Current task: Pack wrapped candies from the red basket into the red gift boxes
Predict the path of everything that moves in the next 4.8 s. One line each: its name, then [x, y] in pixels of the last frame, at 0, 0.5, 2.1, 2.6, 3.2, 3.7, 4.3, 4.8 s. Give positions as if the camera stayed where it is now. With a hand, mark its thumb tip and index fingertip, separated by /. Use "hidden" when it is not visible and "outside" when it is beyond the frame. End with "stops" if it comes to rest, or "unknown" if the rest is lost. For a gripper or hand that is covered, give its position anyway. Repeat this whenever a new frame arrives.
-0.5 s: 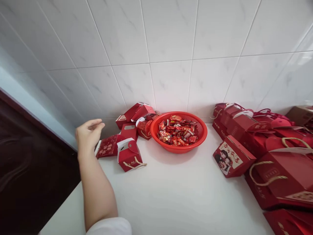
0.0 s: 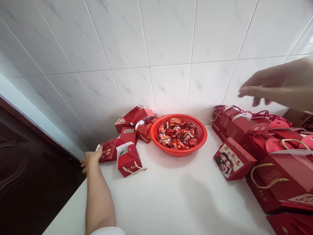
first bunch of red wrapped candies: hidden hidden hidden hidden [177, 143] [181, 131] [179, 129] [193, 121]
right hand: [238, 94]/[245, 96] [176, 124]/[179, 126] [180, 150]/[177, 144] [182, 152]/[177, 149] [180, 143]/[180, 143] [182, 130]/[183, 129] [180, 130]/[182, 133] [192, 121]/[193, 123]

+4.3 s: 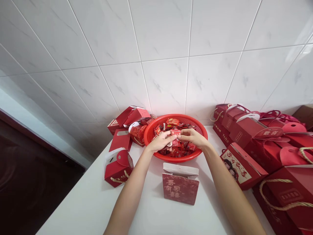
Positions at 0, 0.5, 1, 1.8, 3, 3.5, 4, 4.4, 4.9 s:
first bunch of red wrapped candies: [176, 134] [191, 123] [191, 124] [191, 124] [187, 129] [197, 145] [191, 156] [188, 161] [187, 158]
small red wrapped candy: hidden hidden hidden hidden [171, 134] [169, 167] [163, 169] hidden hidden
left hand: [179, 136]/[179, 136] [173, 143]/[179, 141] [181, 151]/[176, 151] unknown
right hand: [176, 136]/[178, 138] [190, 124]/[192, 126] [189, 125]/[190, 125] [188, 125]/[188, 123] [186, 135]/[185, 129] [196, 156]/[195, 146] [190, 160]/[195, 158] [186, 164]/[188, 163] [185, 161]/[184, 161]

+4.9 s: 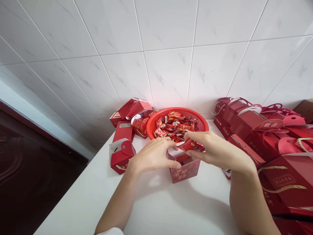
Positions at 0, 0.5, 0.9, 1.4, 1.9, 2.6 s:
left hand: [180, 166]/[175, 154] [181, 167]/[178, 152] [179, 142]/[194, 136] [186, 155]/[187, 143] [172, 153]/[174, 157] [172, 156]/[174, 161]
right hand: [188, 149]/[187, 149] [189, 150]/[185, 145] [192, 156]/[187, 152] [193, 156]/[188, 147] [189, 154]/[199, 152] [188, 154]/[192, 153]

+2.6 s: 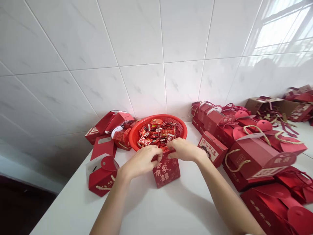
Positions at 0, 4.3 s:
right hand: [170, 157]/[174, 155] [96, 182]/[99, 175]

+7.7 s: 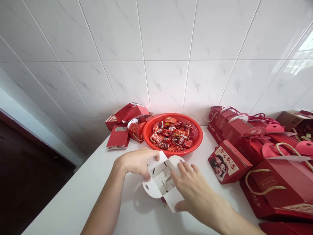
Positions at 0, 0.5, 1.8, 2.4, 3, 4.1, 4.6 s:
left hand: [147, 180]/[156, 163] [147, 183]/[155, 163] [169, 152]/[171, 147] [165, 151]/[172, 146] [173, 155]/[178, 148] [172, 152]/[178, 147] unknown
right hand: [176, 212]/[173, 180] [175, 211]/[174, 181] [178, 132]/[178, 134] [178, 130]/[180, 132] [178, 130]/[179, 132] [177, 132]/[177, 131] [177, 129]/[177, 130]

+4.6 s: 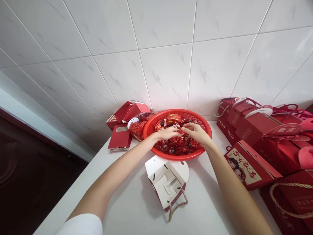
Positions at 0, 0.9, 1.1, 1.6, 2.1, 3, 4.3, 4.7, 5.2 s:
second bunch of red wrapped candies: [182, 131] [188, 124] [188, 125] [189, 123] [192, 124] [186, 129] [190, 122] stops
right hand: [180, 129]/[181, 129] [185, 127]/[189, 124] [186, 127]/[189, 124] [187, 126]/[189, 123] [188, 125]/[191, 123] [181, 132]/[183, 127] [190, 121]/[192, 121] stops

